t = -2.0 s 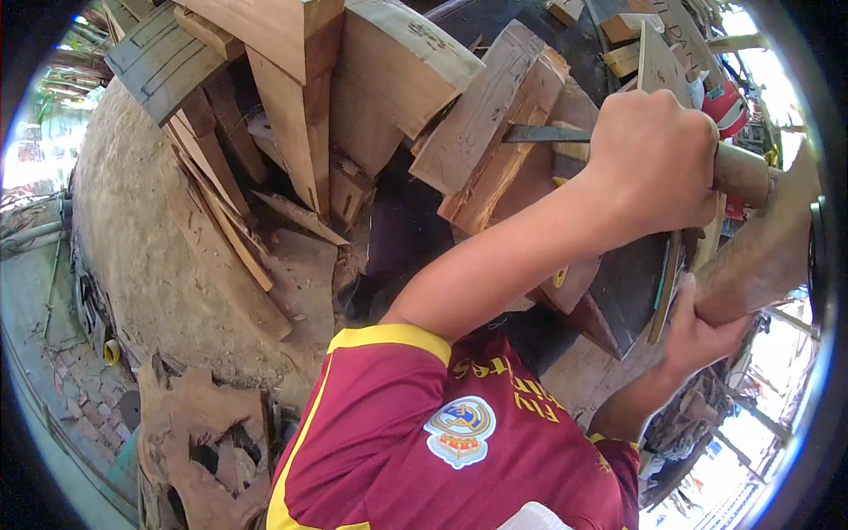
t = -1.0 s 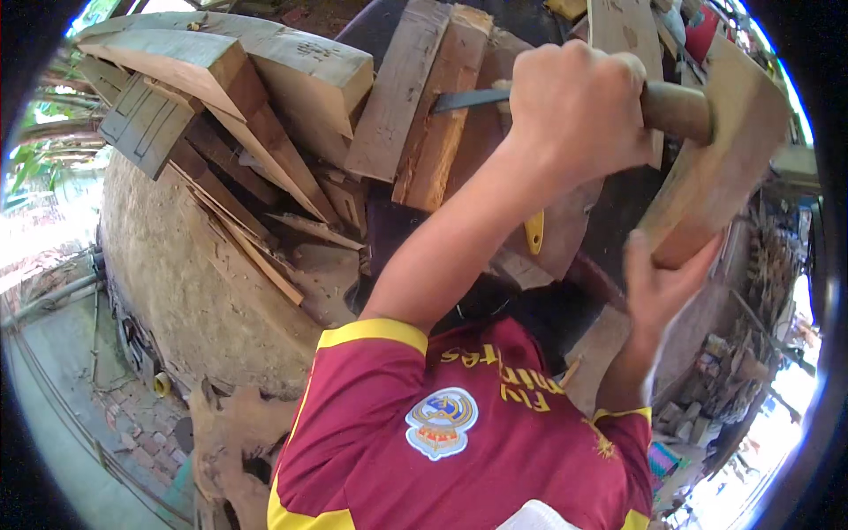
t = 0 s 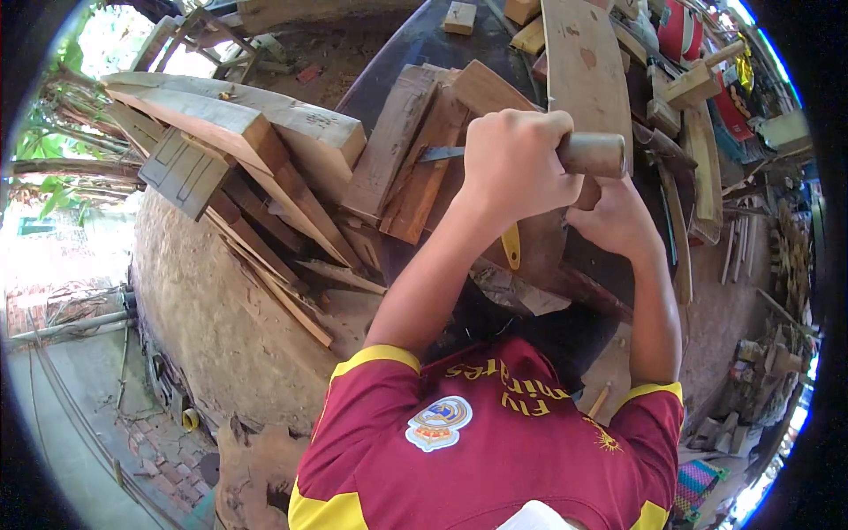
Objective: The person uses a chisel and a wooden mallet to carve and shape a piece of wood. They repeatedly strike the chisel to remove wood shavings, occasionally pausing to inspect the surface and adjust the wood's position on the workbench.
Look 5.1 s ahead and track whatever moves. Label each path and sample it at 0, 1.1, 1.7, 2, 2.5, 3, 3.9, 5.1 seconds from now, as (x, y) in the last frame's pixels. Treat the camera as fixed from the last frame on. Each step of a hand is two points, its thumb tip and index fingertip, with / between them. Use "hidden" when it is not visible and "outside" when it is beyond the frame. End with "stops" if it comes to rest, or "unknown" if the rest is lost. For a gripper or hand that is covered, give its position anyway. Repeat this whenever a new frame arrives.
wood-handled chisel: (519, 152) (504, 235) (510, 251) (514, 248) (395, 280) (348, 263) (338, 247) (339, 412)
curved wooden block mallet: (517, 109) (536, 141) (579, 133) stops
reddish-brown wood workpiece: (427, 162) (427, 162) (427, 162) (426, 184) (427, 180) (429, 186) (430, 191) (426, 177)
left hand: (569, 157)/(563, 138) (541, 197)/(520, 210) (552, 217)/(530, 232) (561, 218)/(538, 229) (415, 330)/(399, 305) (310, 353)/(317, 327) (275, 293)/(294, 268) (385, 403)/(332, 385)
right hand: (581, 210)/(566, 158) (567, 199)/(555, 120) (509, 158)/(520, 114) (458, 164)/(463, 130) (461, 156)/(461, 132) (462, 155)/(457, 134) (458, 147)/(449, 128) (468, 140)/(472, 118)

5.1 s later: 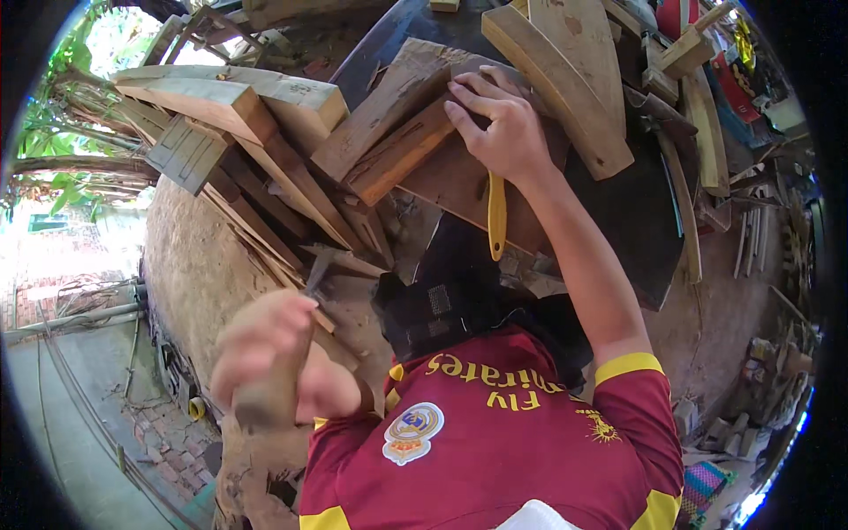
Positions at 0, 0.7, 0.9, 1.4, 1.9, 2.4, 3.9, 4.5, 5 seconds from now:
wood-handled chisel: (285, 351) (340, 226) (366, 266) (366, 286) (371, 287) (324, 268) (280, 203) (298, 214) (555, 244)
reddish-brown wood workpiece: (411, 143) (435, 147) (439, 181) (439, 197) (437, 199) (428, 199) (500, 203) (469, 175) (471, 177)
yellow-handled paintbrush: (497, 188) (531, 153) (532, 150) (530, 154) (544, 162) stops
left hand: (332, 344)/(283, 324) (380, 216)/(375, 227) (406, 276)/(401, 277) (403, 304)/(388, 300) (405, 303)/(388, 307) (363, 271)/(358, 261) (314, 172)/(294, 161) (328, 181)/(307, 174) (620, 319)/(620, 303)
right hand: (451, 106)/(456, 87) (531, 167)/(537, 122) (533, 160)/(532, 124) (527, 161)/(525, 131) (446, 221)/(442, 188) (442, 230)/(444, 190) (543, 255)/(571, 212) (512, 222)/(551, 165) (603, 188)/(642, 156)

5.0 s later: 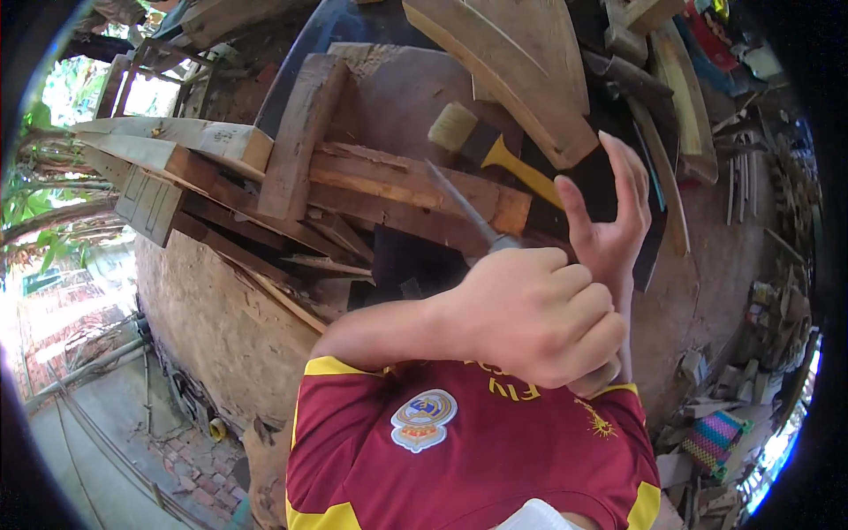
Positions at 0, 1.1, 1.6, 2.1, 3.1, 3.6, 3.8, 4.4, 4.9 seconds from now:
wood-handled chisel: (510, 258) (554, 257) (558, 262) (562, 262) (567, 245) (575, 234) stops
curved wooden block mallet: (506, 74) (499, 73) (503, 73) (502, 74) (500, 70) (531, 66) (658, 84) (736, 202) (740, 220)
left hand: (588, 333)/(585, 320) (627, 335)/(650, 312) (599, 313)/(611, 271) (635, 308)/(609, 280) (626, 290)/(616, 253) (630, 278)/(622, 234) (633, 272)/(625, 234) (629, 277)/(624, 244) (628, 277)/(623, 247)
right hand: (567, 179)/(609, 137) (543, 128)/(565, 77) (543, 129)/(565, 79) (540, 127)/(565, 78) (539, 125)/(563, 80) (550, 102)/(566, 70) (649, 139)/(650, 105) (704, 241)/(705, 193) (706, 283)/(705, 210)

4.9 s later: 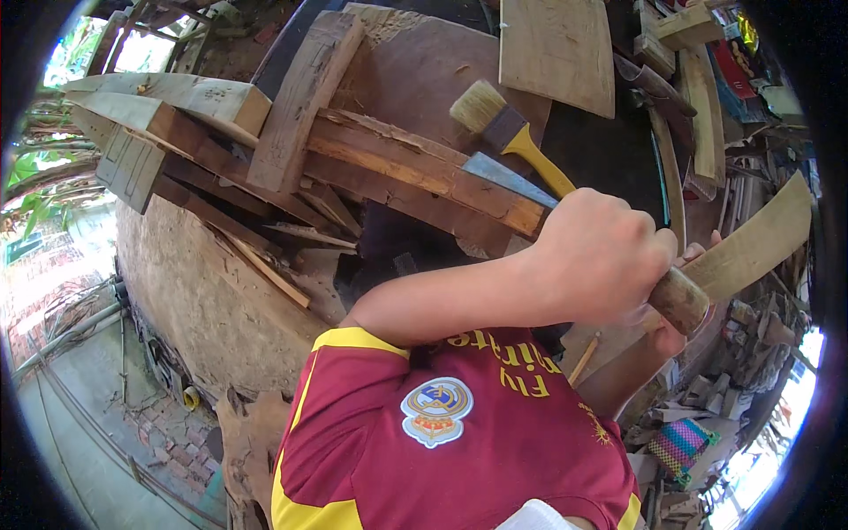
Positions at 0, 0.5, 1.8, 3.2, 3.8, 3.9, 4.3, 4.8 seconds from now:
wood-handled chisel: (583, 236) (576, 229) (567, 224) (577, 246) (581, 247) (579, 248) (585, 240) (594, 226)
curved wooden block mallet: (745, 252) (733, 253) (731, 279) (737, 289) (743, 293) (743, 291) (746, 328) (762, 402)
left hand: (633, 288)/(632, 259) (612, 294)/(609, 272) (624, 306)/(620, 256) (612, 306)/(621, 282) (613, 305)/(622, 283) (613, 305)/(621, 283) (611, 302)/(621, 274) (634, 277)/(637, 255)
right hand: (702, 304)/(709, 231) (677, 304)/(707, 240) (682, 302)/(718, 256) (690, 308)/(724, 259) (695, 314)/(726, 262) (698, 316)/(726, 261) (702, 346)/(751, 292) (745, 372)/(780, 400)

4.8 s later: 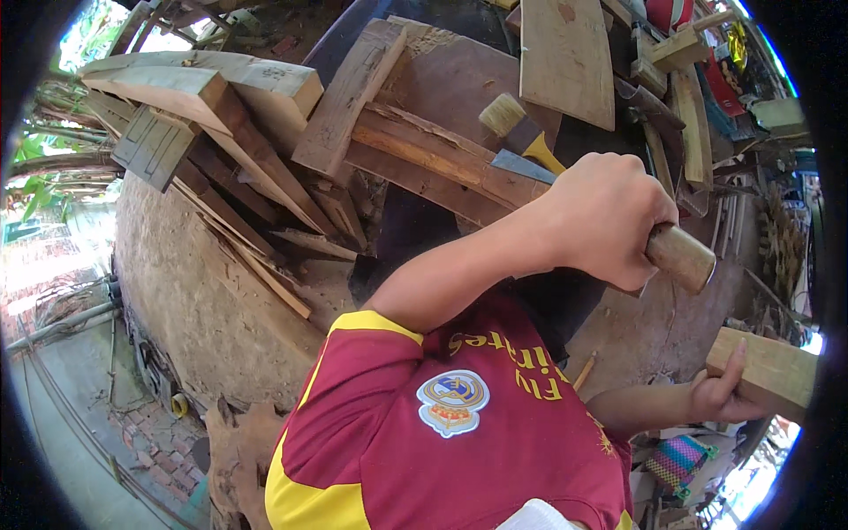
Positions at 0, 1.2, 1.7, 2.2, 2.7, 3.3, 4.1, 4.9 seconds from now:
wood-handled chisel: (603, 212) (605, 206) (607, 211) (612, 202) (609, 200) (609, 187) (597, 205) (601, 192)
curved wooden block mallet: (766, 371) (744, 347) (745, 340) (760, 367) (766, 387) (762, 274) (732, 349) (743, 346)
left hand: (639, 254)/(640, 234) (638, 250)/(637, 232) (641, 255)/(639, 234) (645, 241)/(646, 221) (644, 241)/(642, 221) (650, 225)/(645, 209) (622, 243)/(624, 227) (630, 226)/(629, 210)
right hand: (746, 346)/(784, 368) (684, 327)/(743, 361) (691, 324)/(751, 354) (723, 337)/(773, 372) (737, 342)/(782, 387) (703, 327)/(759, 348) (669, 325)/(721, 343) (714, 325)/(753, 339)

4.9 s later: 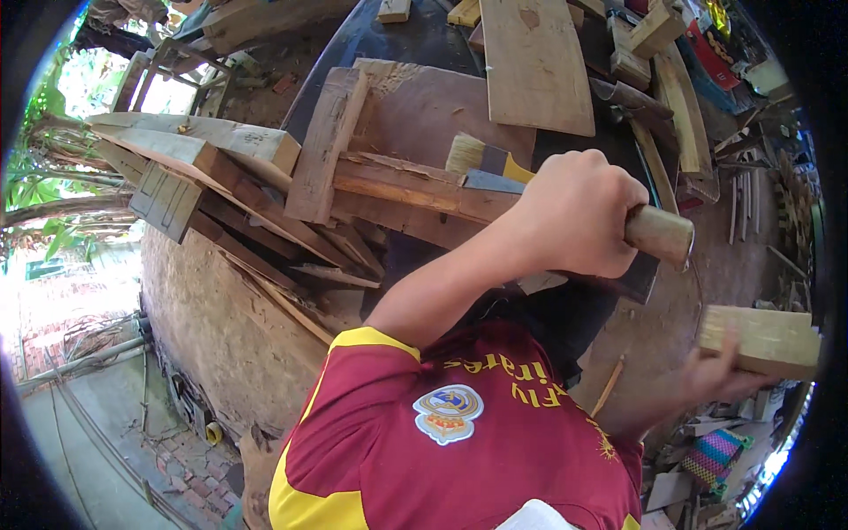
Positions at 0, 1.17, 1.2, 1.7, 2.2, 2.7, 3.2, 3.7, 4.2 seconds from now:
wood-handled chisel: (578, 207) (561, 215) (566, 217) (580, 211) (580, 208) (581, 198) (583, 181) (582, 172) (586, 203)
curved wooden block mallet: (758, 341) (723, 321) (724, 319) (731, 307) (748, 306) (776, 315) (799, 301) (801, 293) (781, 316)
left hand: (612, 237)/(609, 221) (600, 251)/(598, 235) (602, 254)/(600, 238) (618, 240)/(615, 225) (619, 235)/(617, 219) (625, 229)/(624, 207) (630, 204)/(621, 181) (625, 184)/(623, 166) (632, 235)/(631, 214)
right hand: (725, 322)/(769, 331) (679, 318)/(726, 326) (679, 319)/(726, 325) (681, 314)/(733, 318) (705, 313)/(763, 313) (746, 313)/(806, 305) unknown

